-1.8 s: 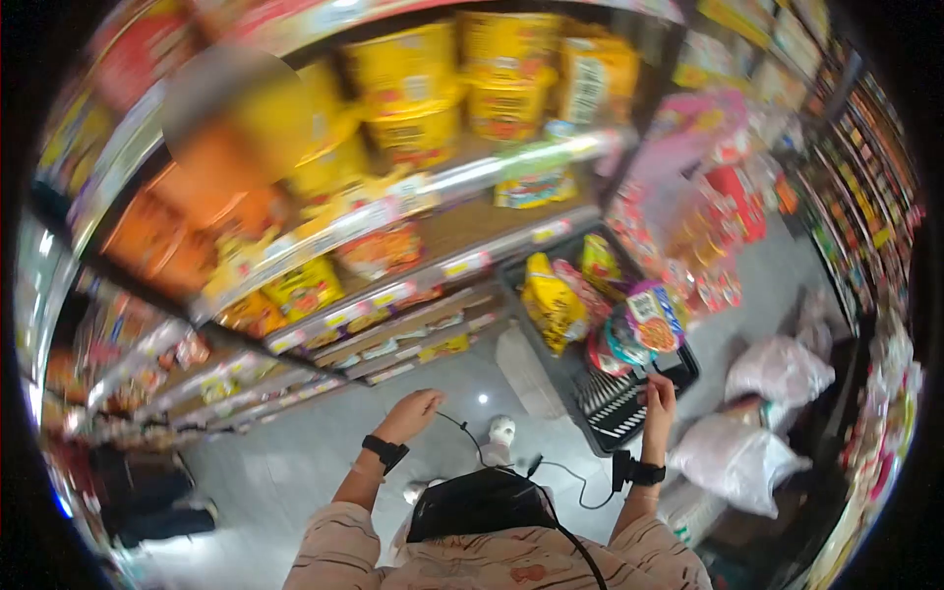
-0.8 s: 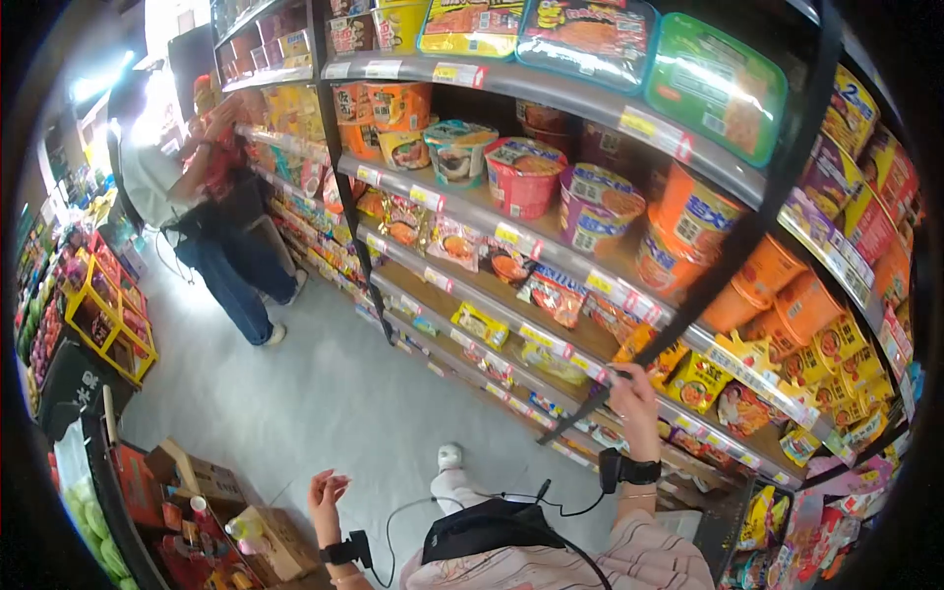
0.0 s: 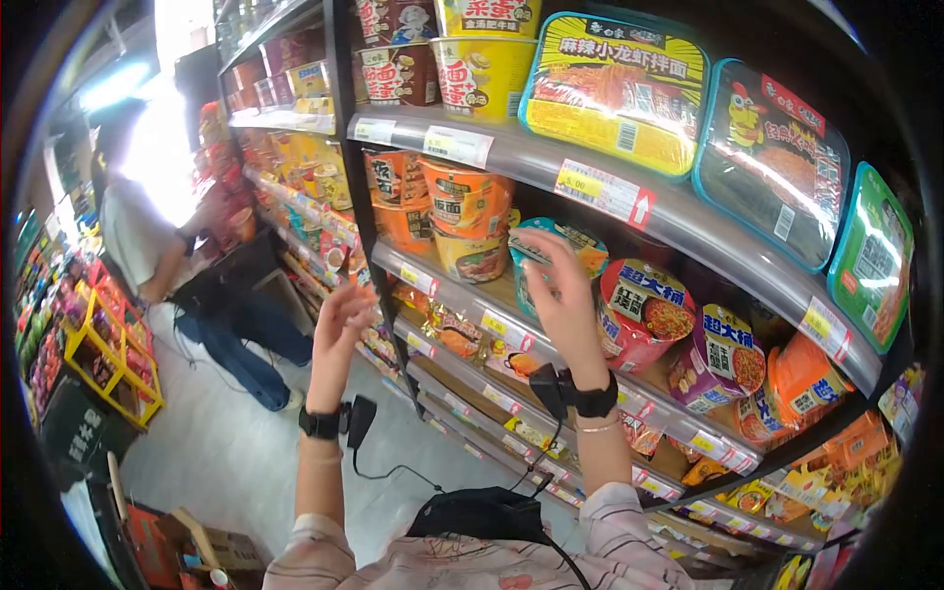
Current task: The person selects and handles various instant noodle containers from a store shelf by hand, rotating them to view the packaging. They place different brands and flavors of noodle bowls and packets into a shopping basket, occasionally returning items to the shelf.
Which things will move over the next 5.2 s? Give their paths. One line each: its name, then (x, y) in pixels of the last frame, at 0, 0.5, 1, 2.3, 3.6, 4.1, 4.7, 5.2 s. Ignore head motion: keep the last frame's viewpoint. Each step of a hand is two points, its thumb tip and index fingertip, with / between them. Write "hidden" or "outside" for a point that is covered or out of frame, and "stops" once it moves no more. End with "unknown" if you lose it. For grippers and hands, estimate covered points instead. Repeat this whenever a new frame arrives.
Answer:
orange Banmian noodle bowl: (468, 193) (460, 195) (531, 425) hidden hidden hidden hidden hidden
left hand: (360, 321)/(357, 287) (414, 183)/(428, 175) (431, 374)/(468, 355) unknown
right hand: (526, 270)/(531, 232) (446, 203)/(502, 173) (479, 484)/(580, 461) unknown

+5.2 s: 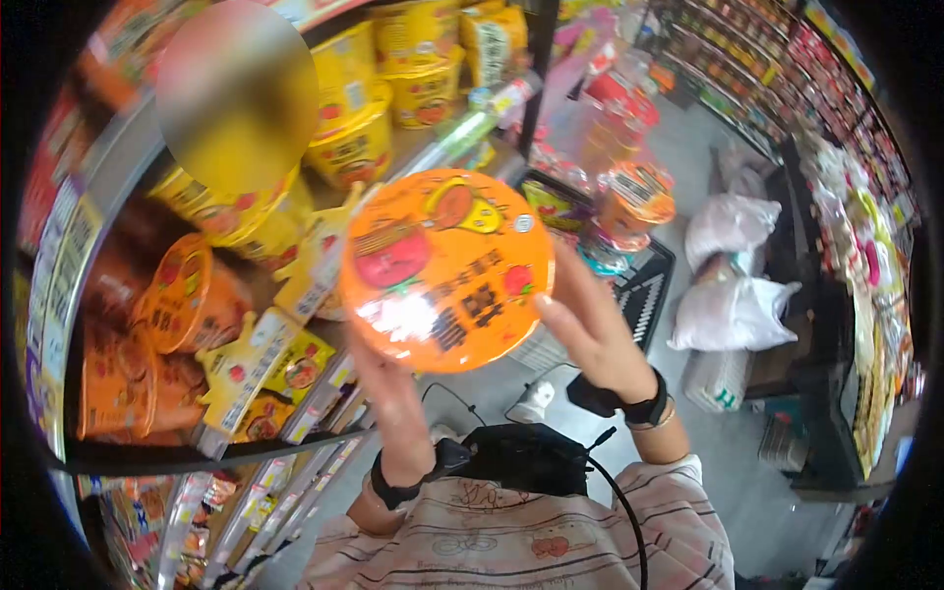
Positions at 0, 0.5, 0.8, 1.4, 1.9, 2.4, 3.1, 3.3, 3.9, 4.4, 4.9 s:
orange tomato noodle cup: (447, 270) (630, 296) (612, 314) (609, 306) (603, 304) (603, 304) (603, 304) (603, 304) (603, 304) (603, 304) hidden
yellow tomato egg noodle cup: (221, 184) (221, 184) (221, 184) (221, 184) (221, 184) (223, 185) (395, 218) (570, 239) (616, 305) (622, 305) (622, 319)
left hand: (390, 383)/(360, 315) (621, 287)/(616, 286) (607, 315)/(599, 311) (588, 294)/(579, 291) (314, 289)/(302, 264) (140, 222)/(151, 202) (355, 354)/(279, 280) (549, 293)/(500, 237) (595, 309)/(593, 302) (579, 307)/(572, 296) (349, 406)/(345, 365)
right hand: (535, 313)/(537, 234) (656, 312)/(655, 285) (631, 312)/(630, 299) (630, 303)/(623, 300) (607, 352)/(578, 325) (259, 212)/(261, 128) (478, 297)/(504, 177) (623, 266)/(637, 232) (632, 321)/(647, 300) (639, 322)/(643, 301) (587, 348)/(552, 316)

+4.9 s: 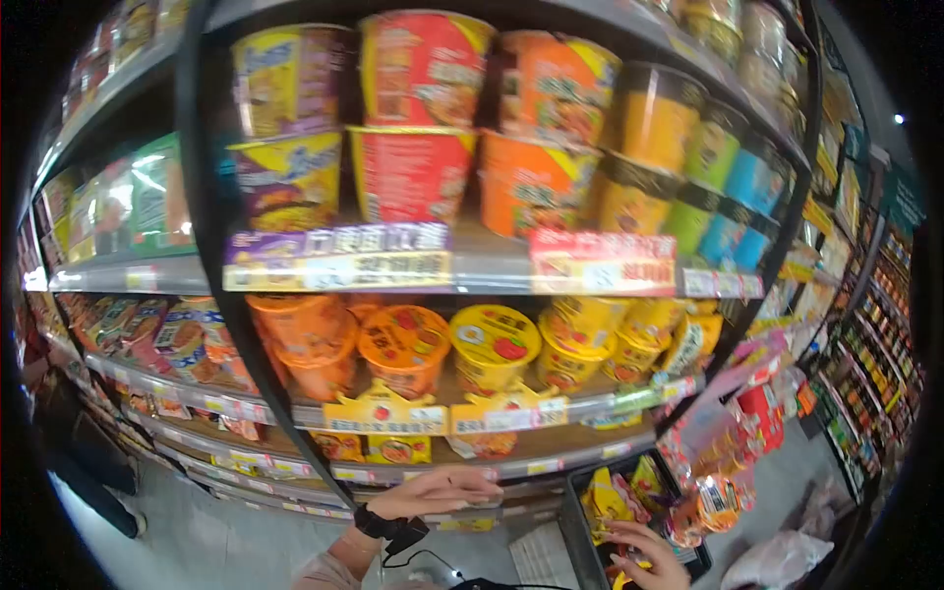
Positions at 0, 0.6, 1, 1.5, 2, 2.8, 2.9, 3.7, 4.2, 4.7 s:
red braised beef noodle bowl: (425, 71) (412, 70) (424, 40) (583, 271) (697, 559) outside stops
purple and yellow noodle bowl: (291, 83) (291, 83) (291, 83) hidden hidden hidden hidden (271, 79) (307, 73) (305, 56)
left hand: (466, 499)/(486, 478) (382, 87)/(345, 52) (406, 78)/(348, 47) (510, 384)/(465, 280) (669, 567)/(670, 534) (630, 570)/(634, 542) (608, 555)/(615, 529) (212, 124)/(209, 87) (262, 78)/(237, 66) (227, 81)/(216, 39)
right hand: (618, 563)/(615, 533) (419, 98)/(487, 54) (412, 79)/(493, 42) (714, 401)/(729, 312) outside/(722, 572) outside outside/(708, 577) (288, 108)/(349, 51) (281, 79)/(341, 62) (263, 66)/(336, 29)

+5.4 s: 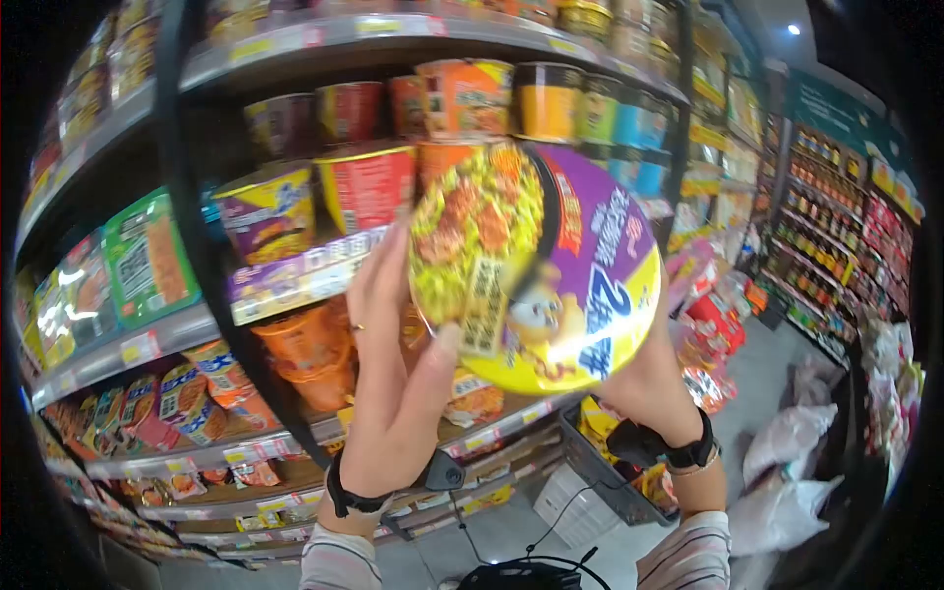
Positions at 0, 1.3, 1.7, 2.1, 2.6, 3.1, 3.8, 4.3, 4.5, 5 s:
purple and yellow noodle bowl: (534, 267) (702, 460) (704, 458) (701, 460) (701, 460) (701, 460) hidden hidden hidden hidden
left hand: (455, 336)/(403, 231) (698, 463)/(689, 438) (694, 466)/(685, 441) (669, 475)/(658, 453) (468, 561)/(459, 543) outside unknown
right hand: (553, 368)/(624, 234) (718, 479)/(726, 455) (719, 479)/(739, 452) (723, 482)/(739, 454) (711, 501)/(725, 470) outside (200, 575)/(196, 571) (128, 569)/(128, 568) unknown

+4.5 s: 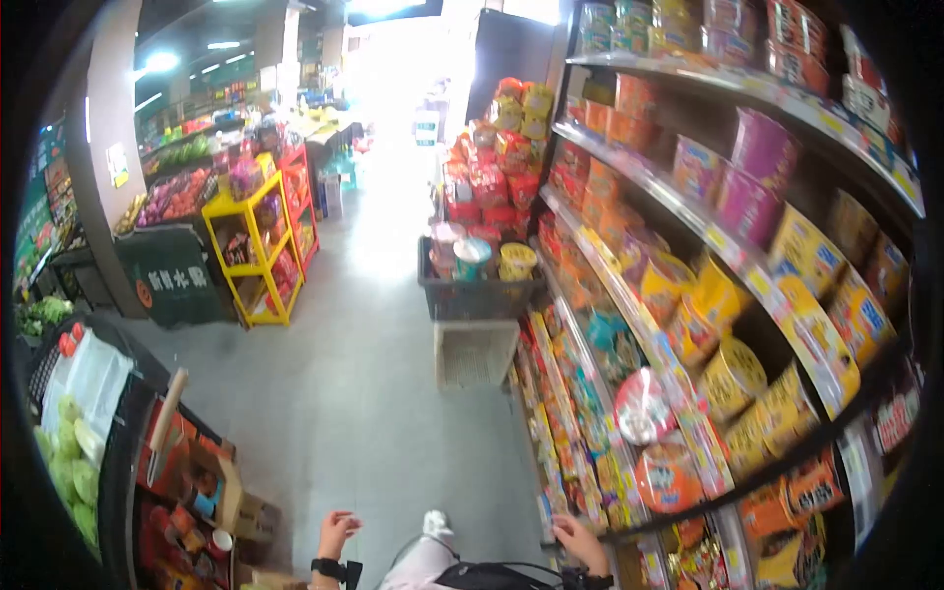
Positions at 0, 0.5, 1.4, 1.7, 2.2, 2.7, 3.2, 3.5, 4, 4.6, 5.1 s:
yellow chicken soup noodle bowl: (516, 263) (516, 263) (520, 255) (528, 232) (535, 222) (526, 266) (516, 303) (533, 378) (565, 482) (548, 478) (555, 423)
left hand: (349, 519)/(351, 513) (404, 363)/(407, 363) (510, 263)/(512, 258) (514, 245)/(518, 224) (515, 231)/(525, 224) (501, 257)/(544, 246) (511, 293)/(537, 304) (518, 350)/(552, 348) (554, 425)/(592, 436) (547, 423)/(581, 431) (527, 383)/(573, 353)
right hand: (554, 530)/(552, 519) (554, 399)/(556, 394) (520, 266)/(537, 258) (526, 245)/(545, 237) (522, 227)/(559, 223) (498, 266)/(529, 279) (489, 287)/(543, 292) (493, 383)/(565, 403) (534, 506)/(578, 522) (527, 513)/(580, 525) (552, 482)/(589, 461)

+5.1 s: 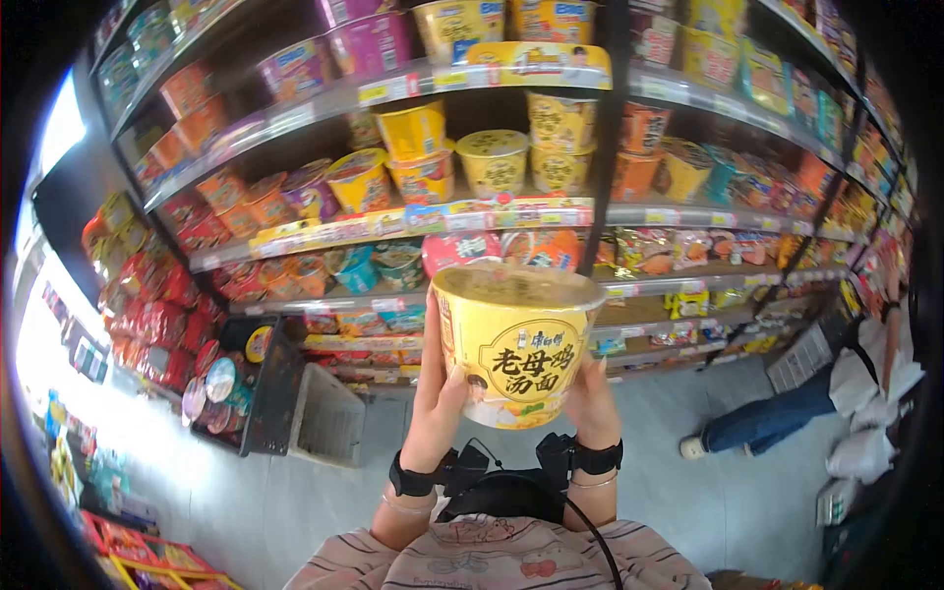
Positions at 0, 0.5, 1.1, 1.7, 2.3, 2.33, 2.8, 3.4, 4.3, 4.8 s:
yellow chicken soup noodle bowl: (516, 344) (511, 334) (509, 338) (487, 341) (487, 320) (489, 320) (491, 321) (502, 323) (532, 380) (527, 363)
left hand: (466, 365)/(434, 296) (449, 339)/(434, 302) (439, 339)/(452, 316) (440, 358)/(428, 316) (466, 383)/(424, 311) (475, 392)/(426, 310) (486, 396)/(412, 302) (509, 404)/(474, 335) (508, 448)/(486, 327) (488, 393)/(478, 325)
right hand: (588, 360)/(553, 319) (572, 332)/(544, 307) (553, 357)/(564, 289) (519, 369)/(552, 288) (549, 334)/(532, 308) (554, 329)/(527, 313) (562, 327)/(525, 320) (501, 370)/(569, 287) (541, 450)/(571, 333) (553, 410)/(571, 327)

